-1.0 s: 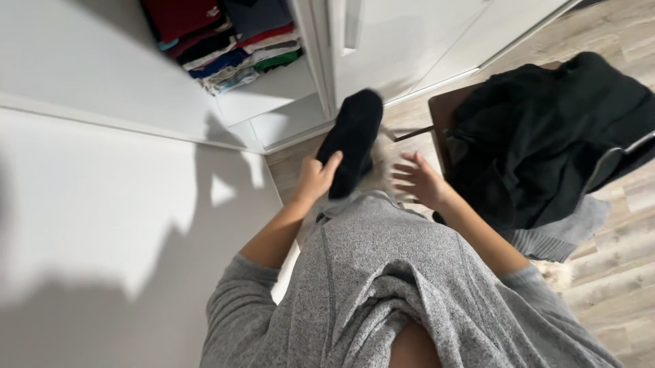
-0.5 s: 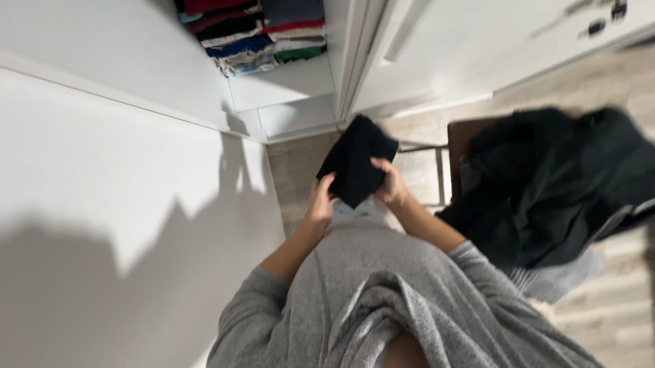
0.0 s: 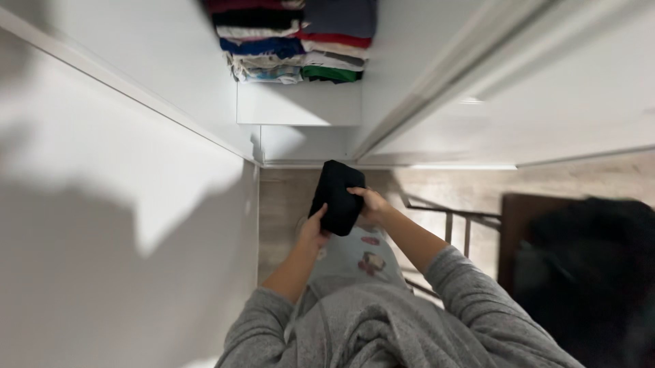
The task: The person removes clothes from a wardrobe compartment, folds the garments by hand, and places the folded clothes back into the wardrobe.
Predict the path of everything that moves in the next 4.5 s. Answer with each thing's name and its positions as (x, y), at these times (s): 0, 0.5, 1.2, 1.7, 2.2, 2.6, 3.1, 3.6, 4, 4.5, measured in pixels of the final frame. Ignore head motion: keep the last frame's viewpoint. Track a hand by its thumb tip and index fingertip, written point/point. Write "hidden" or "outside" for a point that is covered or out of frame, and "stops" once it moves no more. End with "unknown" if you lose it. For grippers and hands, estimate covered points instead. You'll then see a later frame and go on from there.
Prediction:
small folded black garment: (338, 196) (276, 151) (385, 154) stops
black zip-up hoodie: (592, 276) (592, 276) (592, 276) (592, 276) (592, 276) outside outside outside outside outside
left hand: (324, 203)/(331, 204) (273, 162)/(275, 171) (343, 206)/(342, 203) (423, 234)/(436, 222) (535, 245)/(547, 230) (570, 213)/(543, 194) (556, 222)/(559, 203) (586, 216)/(582, 186) (602, 218)/(613, 190) (624, 199)/(639, 142)
right hand: (350, 187)/(345, 186) (315, 179)/(318, 174) (343, 205)/(339, 196) (434, 226)/(431, 213) (594, 247)/(647, 271) (598, 240)/(612, 234) (626, 198)/outside outside outside outside

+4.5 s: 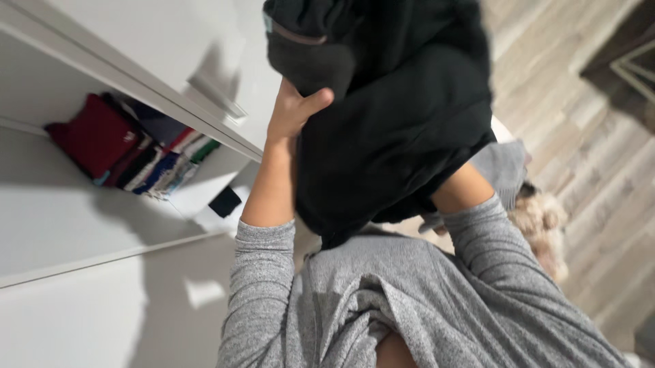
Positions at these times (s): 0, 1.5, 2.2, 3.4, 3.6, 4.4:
black zip-up hoodie: (389, 118) (272, 107) (259, 173) (361, 149) (353, 171) (379, 138)
left hand: (328, 102)/(312, 46) (330, 122)/(280, 94) (253, 111)/(248, 91) (287, 137)/(288, 129) (272, 115)/(281, 114) (301, 142)/(330, 138)
right hand: (387, 86)/(385, 55) (313, 64)/(312, 13) (302, 128)/(286, 99) (386, 110)/(372, 77) (399, 173)/(393, 158) (443, 105)/(410, 75)

